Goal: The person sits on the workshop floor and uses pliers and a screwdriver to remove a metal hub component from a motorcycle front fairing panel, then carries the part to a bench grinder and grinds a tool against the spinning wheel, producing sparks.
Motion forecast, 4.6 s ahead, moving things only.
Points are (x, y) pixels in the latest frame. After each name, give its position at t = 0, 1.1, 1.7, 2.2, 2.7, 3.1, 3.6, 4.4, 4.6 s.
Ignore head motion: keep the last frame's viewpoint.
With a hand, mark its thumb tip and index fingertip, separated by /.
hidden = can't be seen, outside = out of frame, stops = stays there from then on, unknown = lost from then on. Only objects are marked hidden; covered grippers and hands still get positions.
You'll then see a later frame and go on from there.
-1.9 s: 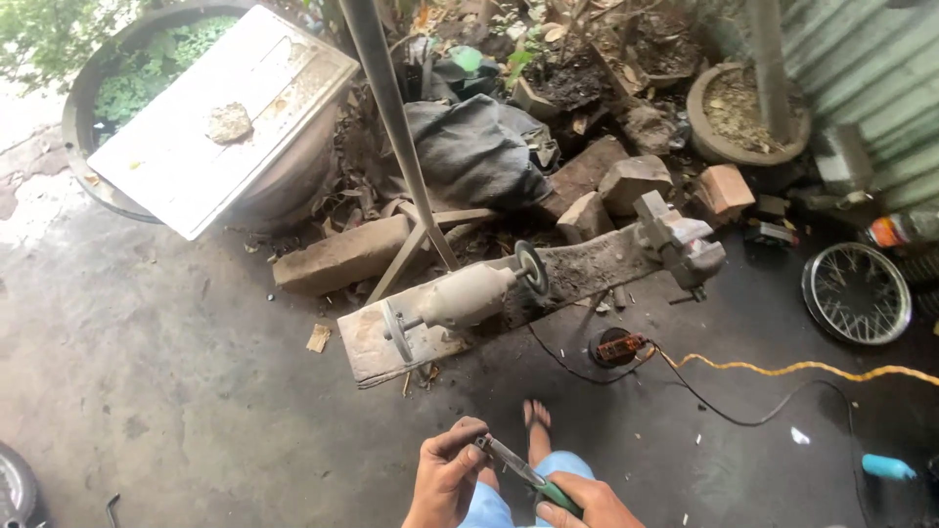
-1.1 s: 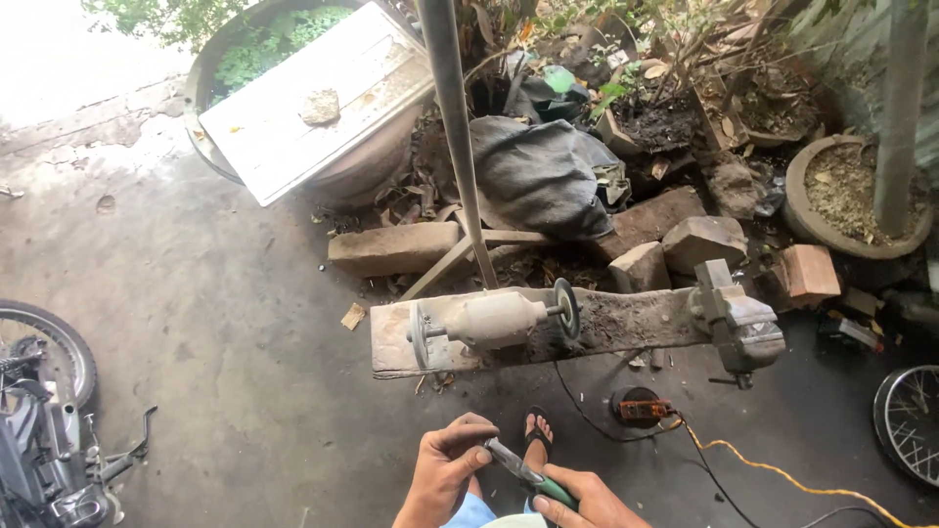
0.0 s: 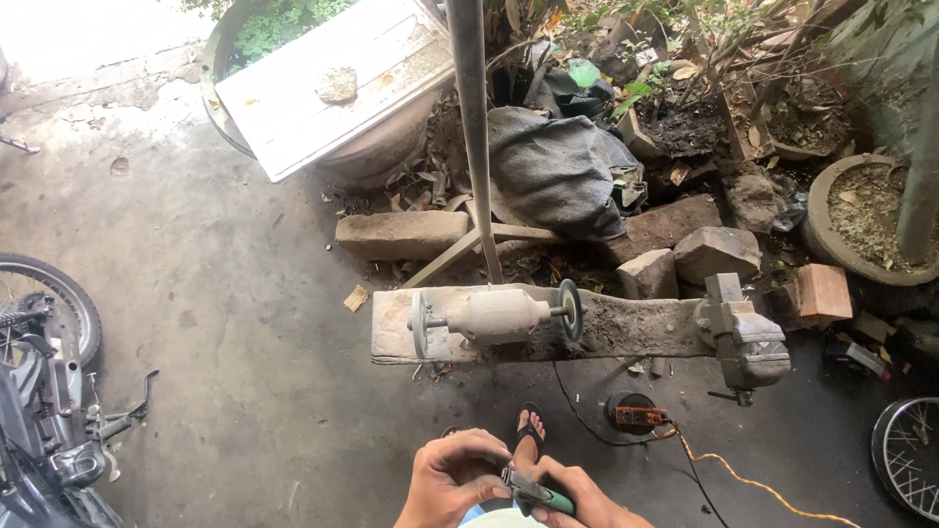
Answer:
green-handled pliers: (534, 491) outside outside outside outside outside outside (478, 527) (476, 520)
small metal part: hidden outside hidden hidden (541, 527) hidden hidden hidden hidden
left hand: (506, 489)/(503, 458) outside (550, 503)/(558, 499) (563, 516)/(569, 506) (551, 516)/(555, 508) (534, 444)/(534, 437) (524, 446)/(530, 441) (487, 507)/(487, 504) (485, 503)/(487, 507)
right hand: (546, 514)/(534, 484) outside outside outside outside outside outside outside/(479, 524) (468, 527)/(473, 520)

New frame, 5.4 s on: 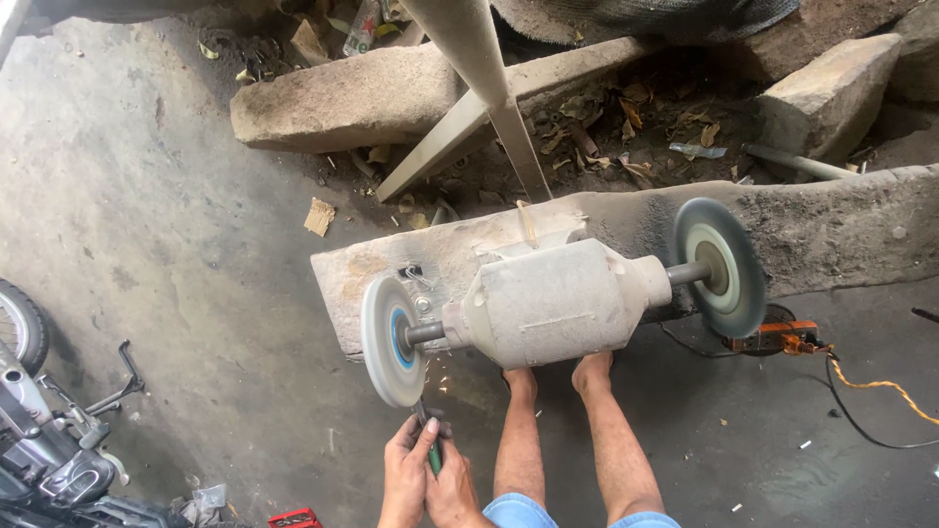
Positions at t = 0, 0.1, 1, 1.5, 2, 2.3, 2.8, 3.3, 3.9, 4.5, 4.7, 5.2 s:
left hand: (432, 423)/(440, 419) (432, 425)/(439, 421) (432, 428)/(438, 422) (431, 429)/(437, 424) (424, 431)/(431, 425) (420, 431)/(427, 424) (424, 430)/(433, 425) (425, 435)/(433, 427) (420, 435)/(428, 426) stops
right hand: (421, 451)/(434, 423) (419, 453)/(434, 423) (418, 455)/(433, 428) (416, 455)/(431, 431) (413, 461)/(428, 433) (412, 465)/(426, 432) (418, 461)/(431, 429) (420, 462)/(432, 436) (418, 466)/(428, 439) (423, 468)/(436, 434) stops

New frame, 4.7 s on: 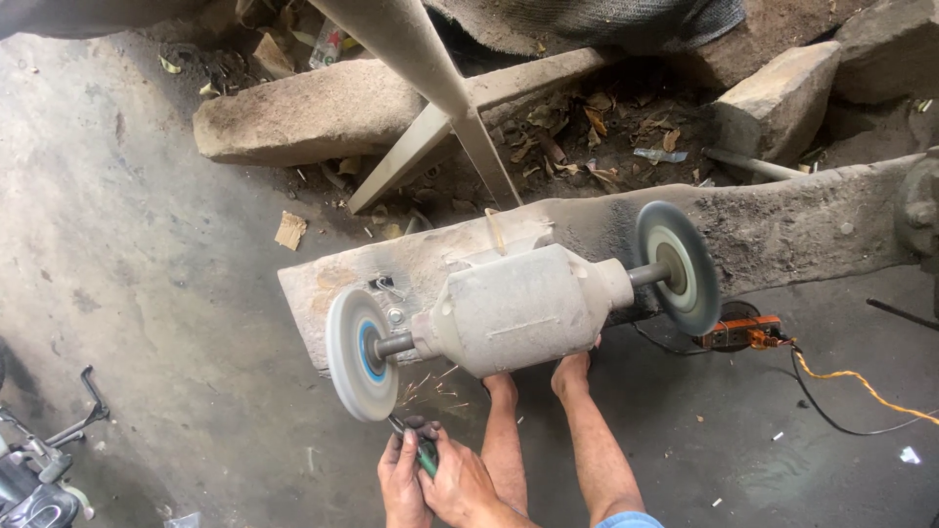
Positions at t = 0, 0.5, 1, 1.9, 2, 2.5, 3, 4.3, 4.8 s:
green-handled pliers: (418, 447) (421, 448) (423, 443) (422, 445) (422, 445) (426, 447) (424, 442) (430, 421) (430, 421)
left hand: (410, 433)/(418, 421) (410, 433)/(419, 422) (414, 428)/(423, 418) (415, 429)/(423, 420) (416, 429)/(423, 420) (418, 429)/(426, 419) (418, 426)/(427, 418) (418, 414)/(432, 399) (417, 413)/(431, 399)
right hand: (418, 466)/(431, 432) (422, 466)/(435, 435) (425, 462)/(439, 430) (424, 462)/(436, 426) (424, 462)/(437, 427) (425, 459)/(436, 433) (424, 458)/(437, 427) (449, 446)/(457, 412) (446, 442)/(456, 410)

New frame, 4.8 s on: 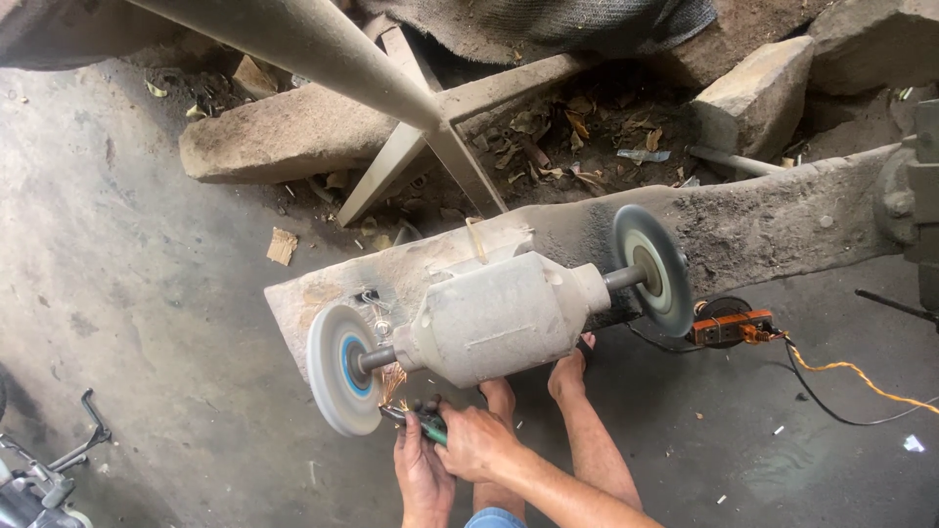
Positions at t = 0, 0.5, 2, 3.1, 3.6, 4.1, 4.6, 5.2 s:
green-handled pliers: (420, 424) (414, 421) (409, 425) (403, 432) (405, 434) (407, 432) (473, 460) (502, 477)
small metal part: hidden hidden hidden hidden hidden hidden (426, 430) (459, 447)
left hand: (407, 418)/(420, 403) (401, 417)/(415, 404) (395, 419)/(409, 403) (389, 426)/(404, 407) (389, 427)/(403, 408) (392, 427)/(405, 411) (465, 460)/(456, 440) (507, 479)/(490, 448)
right hand: (436, 443)/(445, 411) (435, 444)/(441, 411) (429, 446)/(436, 415) (426, 451)/(431, 422) (426, 451)/(432, 421) (426, 449)/(436, 424) (493, 490)/(472, 481) (522, 494)/(489, 487)

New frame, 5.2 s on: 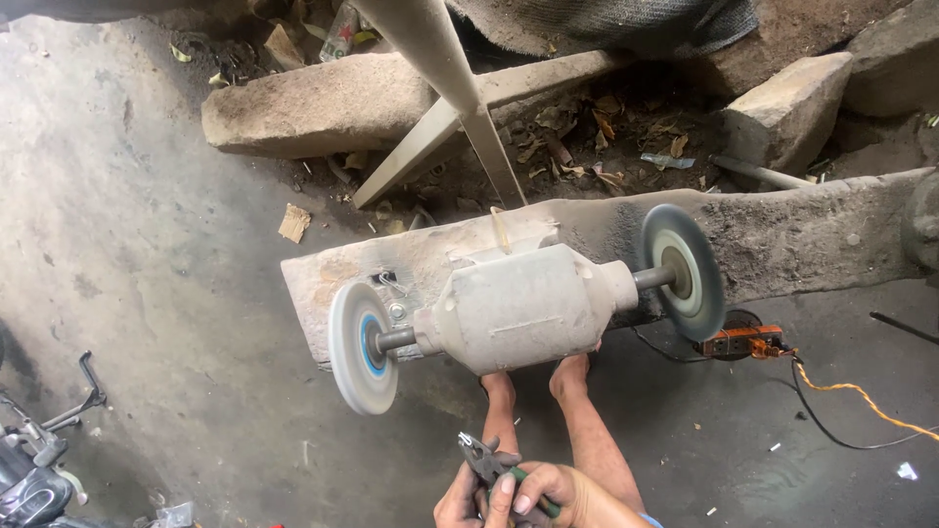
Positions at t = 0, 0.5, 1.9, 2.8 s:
green-handled pliers: (502, 474) (498, 474) (443, 397) (438, 408)
small metal part: (464, 439) (460, 460) hidden hidden
left hand: (504, 477)/(488, 444) (505, 484)/(495, 447) (440, 401)/(449, 380) (434, 411)/(442, 389)
right hand: (525, 492)/(491, 482) (521, 509)/(490, 495) (471, 418)/(472, 397) (460, 429)/(462, 407)

